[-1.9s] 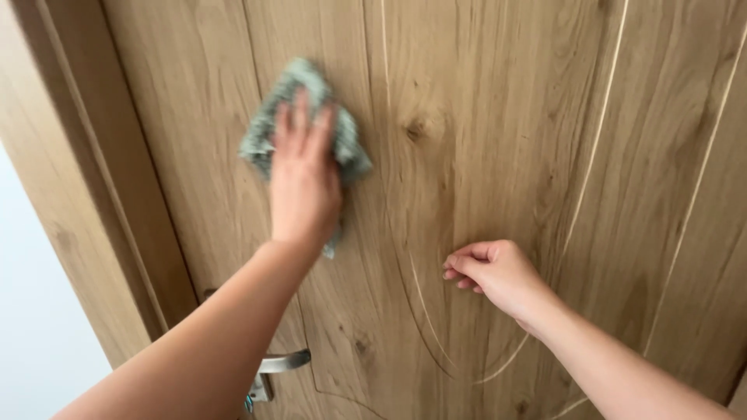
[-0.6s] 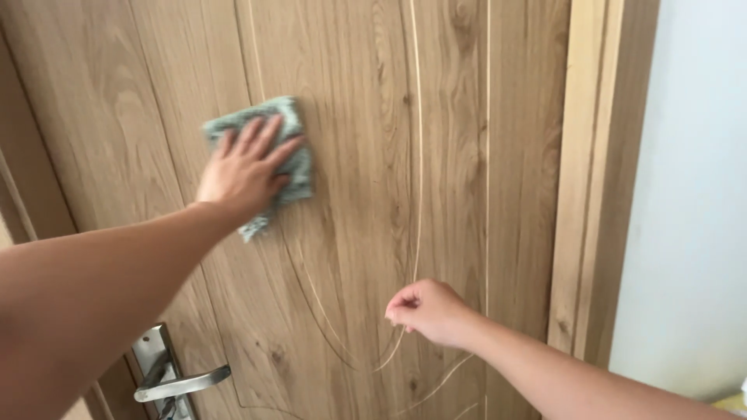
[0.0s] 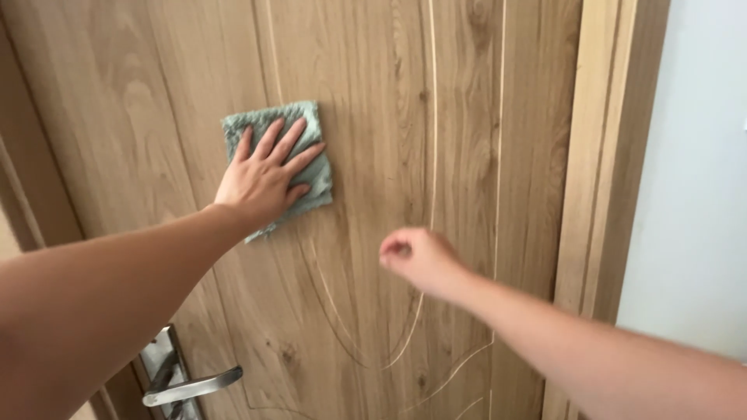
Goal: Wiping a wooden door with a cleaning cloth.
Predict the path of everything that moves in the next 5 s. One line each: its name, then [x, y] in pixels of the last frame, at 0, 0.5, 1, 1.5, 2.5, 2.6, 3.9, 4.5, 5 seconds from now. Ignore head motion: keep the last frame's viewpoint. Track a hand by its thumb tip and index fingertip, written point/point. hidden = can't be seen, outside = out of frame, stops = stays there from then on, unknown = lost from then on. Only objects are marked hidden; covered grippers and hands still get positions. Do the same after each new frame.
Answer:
green cleaning cloth: [278, 163] [234, 128] [180, 99] [278, 124] [352, 98] [340, 83] [350, 85] [416, 87] [446, 122]
left hand: [309, 190]/[320, 144] [281, 148]/[271, 99] [222, 105]/[209, 56] [306, 130]/[308, 75] [248, 166]/[199, 62] [249, 166]/[199, 63] [249, 164]/[201, 68] [250, 164]/[200, 68] [251, 166]/[204, 76]
right hand: [384, 266]/[379, 262] [373, 265]/[374, 263] [380, 252]/[381, 250] [327, 143]/[320, 129] [318, 128]/[321, 64] [308, 109]/[316, 37] [319, 120]/[316, 65] [389, 105]/[403, 60] [421, 133]/[434, 94]

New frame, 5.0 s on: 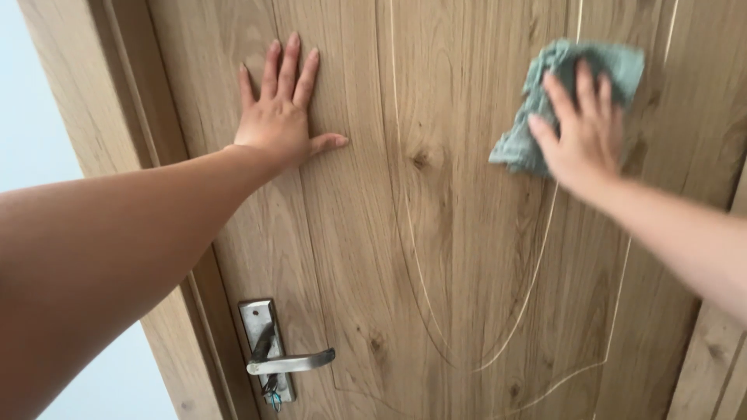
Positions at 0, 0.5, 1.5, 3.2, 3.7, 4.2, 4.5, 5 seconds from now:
green cleaning cloth: [568, 105] [594, 119] [666, 113] [566, 137] [552, 154] [539, 171] [531, 181] [597, 158]
right hand: [535, 117]/[558, 71] [570, 125]/[595, 88] [674, 91]/[665, 92] [545, 137]/[557, 104] unknown

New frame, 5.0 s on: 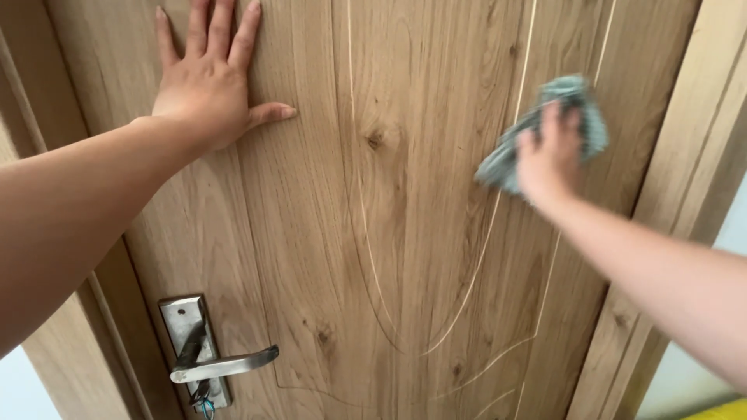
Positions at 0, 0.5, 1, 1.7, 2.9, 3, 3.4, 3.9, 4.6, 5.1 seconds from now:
green cleaning cloth: [549, 135] [488, 118] [368, 192] [239, 157] [289, 158] [283, 169] [299, 187] [283, 173] [211, 179] [240, 170]
left hand: [296, 117]/[255, 4] [291, 114]/outside [282, 104]/outside [147, 178]/[145, 153] [304, 215]/[290, 166] [315, 212]/[308, 184] [351, 220]/[336, 195] [322, 166]/[281, 143] [253, 142]/[192, 132] [278, 125]/[212, 126]
right hand: [524, 132]/[552, 97] [457, 126]/[479, 82] [372, 216]/[351, 183] [224, 190]/[184, 148] [300, 177]/[278, 106] [305, 180]/[269, 105] [327, 179]/[309, 151] [394, 177]/[368, 161] [504, 130]/[506, 153] [513, 131]/[512, 154]

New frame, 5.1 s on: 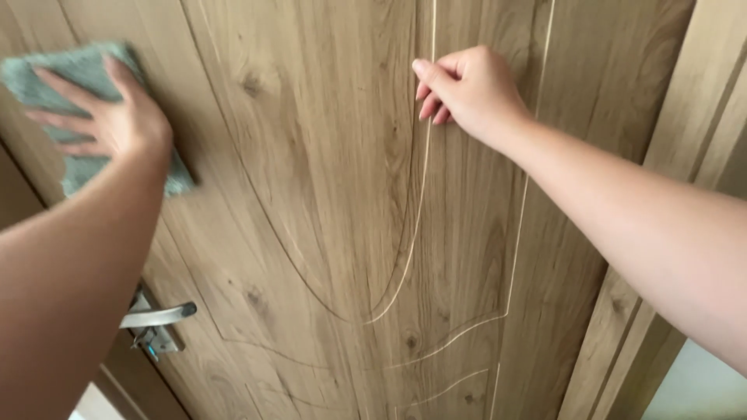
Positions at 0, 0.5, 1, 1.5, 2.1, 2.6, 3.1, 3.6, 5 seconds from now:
green cleaning cloth: [96, 119] [131, 69] [255, 64] [330, 91] [375, 159] [317, 105] [387, 112] [418, 128] [554, 72]
left hand: [132, 64]/[55, 68] [219, 82]/[189, 17] [310, 108]/[323, 48] [320, 132]/[379, 90] [376, 196]/[422, 160] [355, 150]/[375, 97] [407, 165]/[440, 111] [427, 175]/[476, 144] [534, 106]/[615, 78]
right hand: [418, 64]/[423, 98] [431, 72]/[435, 106] [436, 90]/[440, 124] [432, 144]/[449, 160] [463, 199]/[467, 207] [478, 189]/[495, 201] [478, 194]/[498, 206] [544, 278]/[553, 293] [623, 307]/[615, 318]

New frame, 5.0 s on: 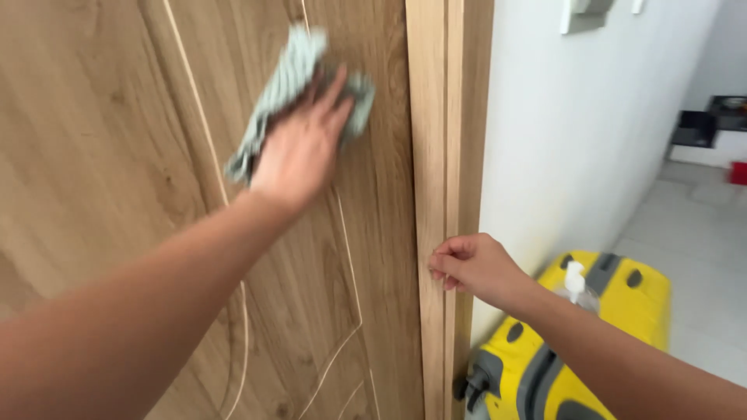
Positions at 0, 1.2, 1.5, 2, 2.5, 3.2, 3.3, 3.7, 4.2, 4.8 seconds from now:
green cleaning cloth: [300, 107] [427, 84] [442, 120] [357, 85] [303, 77] [303, 179] [313, 221] [189, 287] [211, 335] [65, 326]
left hand: [299, 139]/[345, 102] [431, 108]/[461, 82] [438, 133]/[472, 118] [378, 108]/[395, 67] [333, 109]/[352, 56] [327, 219]/[343, 172] [334, 249]/[347, 208] [210, 320]/[258, 271] [210, 359]/[262, 312] [131, 355]/[142, 285]
right hand: [434, 259]/[433, 270] [455, 185]/[454, 198] [457, 193]/[456, 205] [439, 212]/[441, 225] [453, 190]/[452, 206] [412, 218]/[404, 225] [403, 233]/[396, 241] [377, 256]/[374, 266] [336, 290]/[334, 300] [291, 329]/[289, 337]

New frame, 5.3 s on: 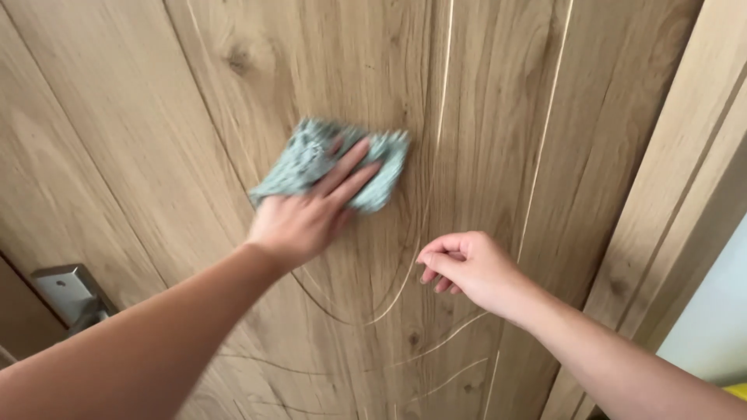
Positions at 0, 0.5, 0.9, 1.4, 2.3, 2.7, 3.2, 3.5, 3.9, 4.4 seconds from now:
green cleaning cloth: [333, 169] [350, 181] [293, 208] [290, 252] [340, 216] [338, 227] [346, 239] [362, 270] [362, 263] [300, 300]
left hand: [350, 213]/[371, 160] [347, 213]/[391, 177] [309, 244]/[348, 214] [284, 273]/[340, 257] [370, 229]/[380, 205] [287, 232]/[291, 219] [256, 283]/[254, 256] [223, 298]/[228, 284] [193, 314]/[205, 305] [187, 304]/[205, 300]
right hand: [429, 255]/[421, 264] [411, 262]/[404, 270] [442, 272]/[434, 279] [405, 283]/[400, 290] [361, 239]/[365, 238] [340, 231]/[363, 241] [343, 227]/[335, 234] [344, 263]/[340, 275] [350, 265]/[352, 273] [308, 302]/[310, 311]

